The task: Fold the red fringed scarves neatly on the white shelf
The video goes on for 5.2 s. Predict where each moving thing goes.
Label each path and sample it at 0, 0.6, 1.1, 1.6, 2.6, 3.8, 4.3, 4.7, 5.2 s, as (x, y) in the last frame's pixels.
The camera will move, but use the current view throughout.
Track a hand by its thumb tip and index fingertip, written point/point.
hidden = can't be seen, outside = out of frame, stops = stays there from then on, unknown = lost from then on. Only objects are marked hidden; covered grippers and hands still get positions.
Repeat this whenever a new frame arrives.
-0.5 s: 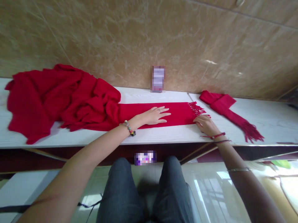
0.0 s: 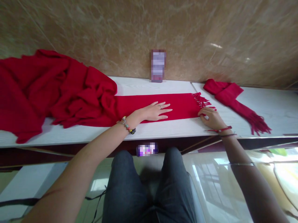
left hand: (167, 117)/(172, 111) (167, 118)/(172, 110) (167, 120)/(171, 111) (164, 118)/(169, 117) (164, 118)/(172, 111) unknown
right hand: (201, 115)/(198, 118) (209, 113)/(205, 114) (204, 115)/(199, 114) (203, 114)/(200, 115) unknown

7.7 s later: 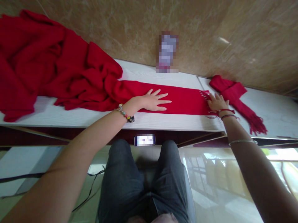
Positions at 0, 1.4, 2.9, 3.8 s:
long red fringed scarf: (161, 99) (161, 98) (153, 95) (154, 95)
right hand: (206, 98)/(207, 93) (197, 100)/(192, 96) (204, 99)/(203, 102) (198, 106)/(199, 109)

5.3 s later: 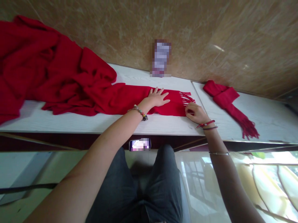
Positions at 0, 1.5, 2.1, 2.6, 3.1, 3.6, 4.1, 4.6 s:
right hand: (189, 113)/(189, 115) (185, 102)/(182, 102) (182, 103)/(181, 102) (182, 97)/(182, 99) (181, 98)/(182, 101) (186, 98)/(188, 101) (189, 98)/(191, 101) (191, 93)/(191, 98)

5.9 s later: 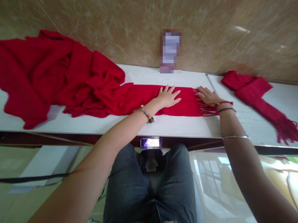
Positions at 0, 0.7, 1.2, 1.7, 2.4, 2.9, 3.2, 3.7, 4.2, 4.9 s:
right hand: (197, 94)/(195, 89) (203, 93)/(201, 86) (204, 92)/(202, 92) (203, 92)/(202, 86) (191, 93)/(189, 83) (189, 95)/(187, 87) (204, 91)/(204, 84) (200, 91)/(200, 83) (189, 97)/(186, 89) (189, 106)/(186, 96)

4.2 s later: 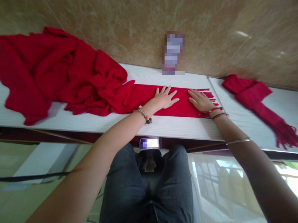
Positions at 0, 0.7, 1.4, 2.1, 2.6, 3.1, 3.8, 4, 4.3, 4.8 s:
long red fringed scarf: (158, 100) (163, 101) stops
left hand: (179, 99)/(176, 91) (178, 102)/(177, 93) (170, 112)/(167, 93) (170, 112)/(167, 93) (169, 116)/(167, 93) stops
right hand: (190, 99)/(187, 91) (190, 107)/(187, 97) (178, 105)/(176, 95) (195, 100)/(195, 91) (191, 105)/(191, 97) (182, 100)/(184, 91) (190, 102)/(191, 94) (178, 106)/(177, 97) (201, 105)/(200, 99) (177, 104)/(177, 95)

